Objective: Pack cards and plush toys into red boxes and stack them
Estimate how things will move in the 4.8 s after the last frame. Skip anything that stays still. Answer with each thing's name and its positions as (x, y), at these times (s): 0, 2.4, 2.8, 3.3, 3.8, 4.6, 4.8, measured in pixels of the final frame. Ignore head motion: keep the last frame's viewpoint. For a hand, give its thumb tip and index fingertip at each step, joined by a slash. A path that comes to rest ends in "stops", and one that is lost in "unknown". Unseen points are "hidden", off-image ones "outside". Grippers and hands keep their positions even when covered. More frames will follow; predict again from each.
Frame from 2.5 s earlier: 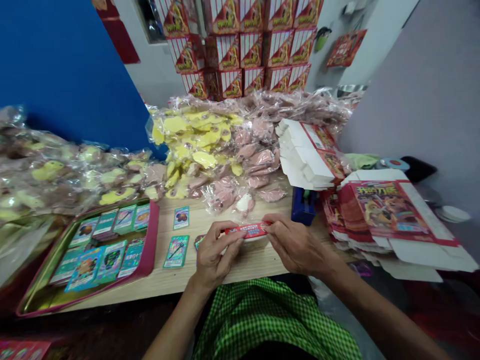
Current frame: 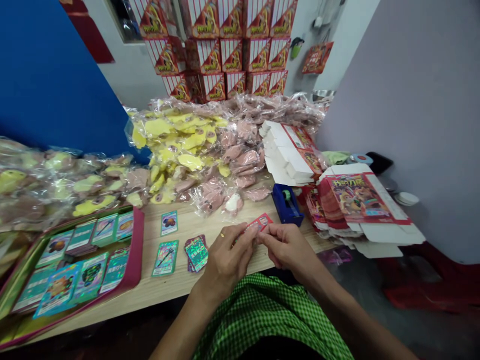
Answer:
red printed toy box: (357, 197) (355, 196) (244, 226) (241, 259) (247, 262) (242, 295) (242, 300)
right hand: (255, 234)/(264, 247) (339, 199)/(351, 192) (264, 250)/(248, 227) (258, 237)/(251, 219) (248, 234)/(246, 223) (249, 248)/(247, 252) (247, 251)/(250, 261)

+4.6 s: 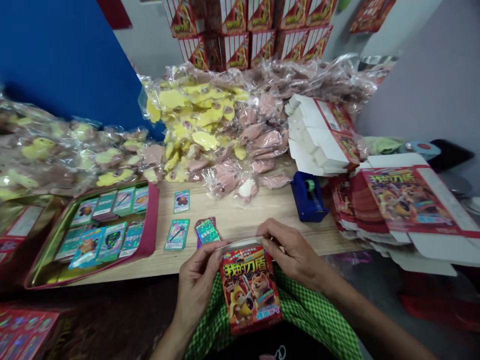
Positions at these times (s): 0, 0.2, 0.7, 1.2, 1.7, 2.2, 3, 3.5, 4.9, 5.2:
red printed toy box: (250, 288) (249, 293) (244, 303) (277, 218) (303, 202) (282, 214) hidden (275, 227) (211, 302) (238, 318)
bagged pink and white plush toy: (246, 188) (246, 188) (246, 188) (246, 188) (246, 188) (246, 188) (246, 188) (246, 188) (247, 205) (257, 207)
bagged pink plush toy: (275, 181) (275, 181) (275, 181) (275, 181) (275, 181) (275, 181) (275, 181) (275, 181) (275, 181) (262, 171)
left hand: (222, 251)/(225, 243) (225, 253)/(225, 247) (226, 272)/(231, 265) (235, 230)/(248, 221) (254, 224)/(262, 219) (247, 227)/(252, 223) (253, 232)/(260, 222) (227, 218)/(223, 216) (223, 264)/(217, 227) (241, 267)/(239, 230)
right hand: (262, 240)/(259, 245) (259, 244)/(261, 255) (255, 264)/(254, 272) (323, 211)/(316, 207) (316, 213)/(319, 223) (302, 227)/(299, 236) (257, 229)/(264, 190) (288, 226)/(289, 198) (254, 209)/(246, 204) (273, 192)/(266, 179)

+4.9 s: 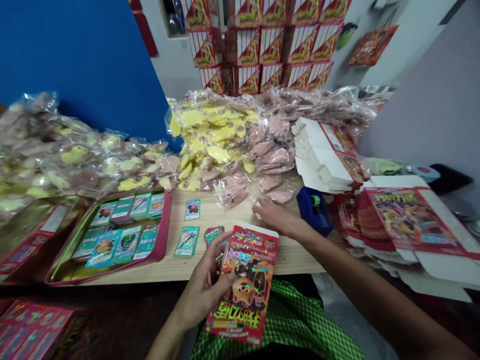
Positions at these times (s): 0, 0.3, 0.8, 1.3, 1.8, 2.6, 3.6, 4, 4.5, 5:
red printed toy box: (244, 285) (258, 300) (253, 266) (265, 258) (274, 250) (264, 249) stops
bagged pink and white plush toy: (257, 215) (275, 204) stops
bagged pink plush toy: (281, 194) (271, 184) (278, 186) (307, 191) (301, 222) hidden hidden hidden hidden hidden
teal trading card: (187, 240) (187, 240) (187, 240) (187, 240) (187, 240) (187, 240) (185, 233) (185, 232) (186, 234) (223, 213)
holographic trading card: (214, 236) (214, 236) (214, 236) (214, 236) (214, 236) (214, 236) (211, 234) (222, 222) (238, 207) (249, 193)
left hand: (236, 269)/(229, 234) (253, 273)/(249, 238) (242, 237)/(240, 230) (303, 267)/(310, 249) (272, 265)/(257, 225) (281, 246)/(246, 223) (185, 246)/(191, 246) (179, 242)/(184, 241) (180, 239)/(185, 243) (218, 220)/(213, 215)
right hand: (262, 220)/(254, 215) (281, 205)/(274, 192) (287, 180)/(283, 176) (320, 192)/(324, 182) (311, 217)/(305, 210) (250, 201)/(240, 202) (218, 250)/(213, 251) (229, 210)/(222, 207) (249, 192)/(249, 197) (257, 189)/(253, 197)

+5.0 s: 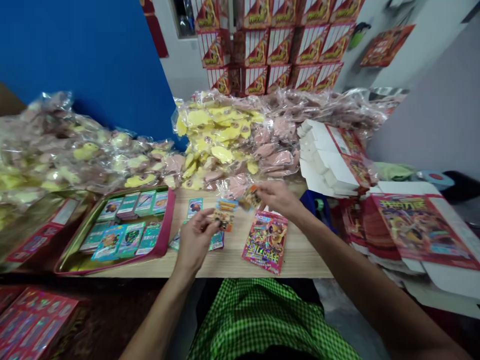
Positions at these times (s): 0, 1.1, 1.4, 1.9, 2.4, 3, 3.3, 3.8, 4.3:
red printed toy box: (265, 241) (253, 224) (252, 231) (253, 235) (255, 237) (257, 242) (261, 238) (260, 238) (277, 236)
left hand: (219, 221)/(215, 215) (244, 238)/(253, 237) (235, 238)/(231, 224) (235, 233)/(231, 220) (242, 239)/(245, 230) (248, 244)/(248, 232) (245, 240)/(253, 230) (255, 245)/(265, 237) (268, 241)/(278, 235)
right hand: (260, 191)/(255, 199) (284, 237)/(270, 227) (285, 245)/(277, 220) (284, 240)/(271, 228) (287, 238)/(280, 222) (285, 243)/(273, 232) (283, 240)/(277, 243) (299, 236)/(292, 230) (327, 225)/(327, 229)

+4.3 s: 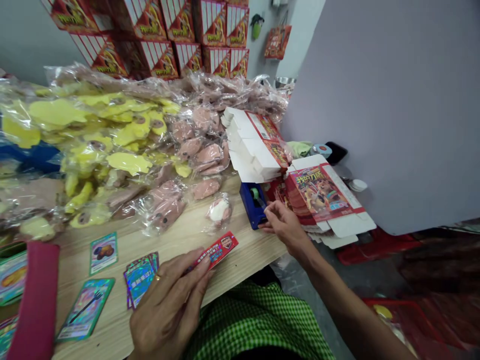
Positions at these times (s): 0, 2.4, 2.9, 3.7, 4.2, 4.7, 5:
red printed toy box: (319, 192) hidden (305, 188) (177, 326) (169, 280) (177, 342) (179, 352)

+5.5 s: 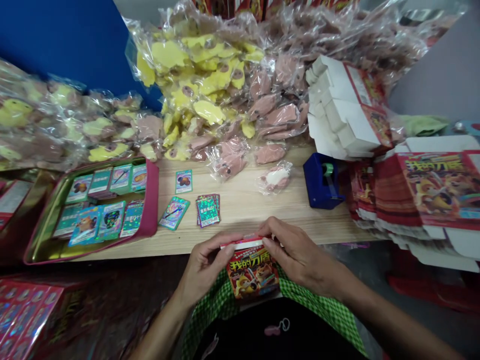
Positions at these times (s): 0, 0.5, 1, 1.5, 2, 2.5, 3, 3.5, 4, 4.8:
red printed toy box: (251, 268) (251, 273) (251, 276) (268, 215) (269, 219) (282, 218) (277, 222) (270, 213) (264, 230) (261, 217)
left hand: (238, 247)/(244, 235) (243, 246)/(249, 235) (237, 262)/(247, 247) (253, 228)/(272, 219) (258, 232)/(270, 226) (263, 234)/(269, 231) (264, 236)/(279, 229) (259, 209)/(258, 209) (260, 252)/(261, 225) (267, 241)/(251, 203)
right hand: (263, 239)/(262, 245) (268, 239)/(271, 248) (267, 252)/(260, 254) (336, 192)/(333, 193) (336, 209)/(337, 218) (290, 237)/(286, 202) (281, 230)/(288, 189) (285, 226)/(294, 195) (276, 175)/(263, 172) (266, 148)/(265, 128)

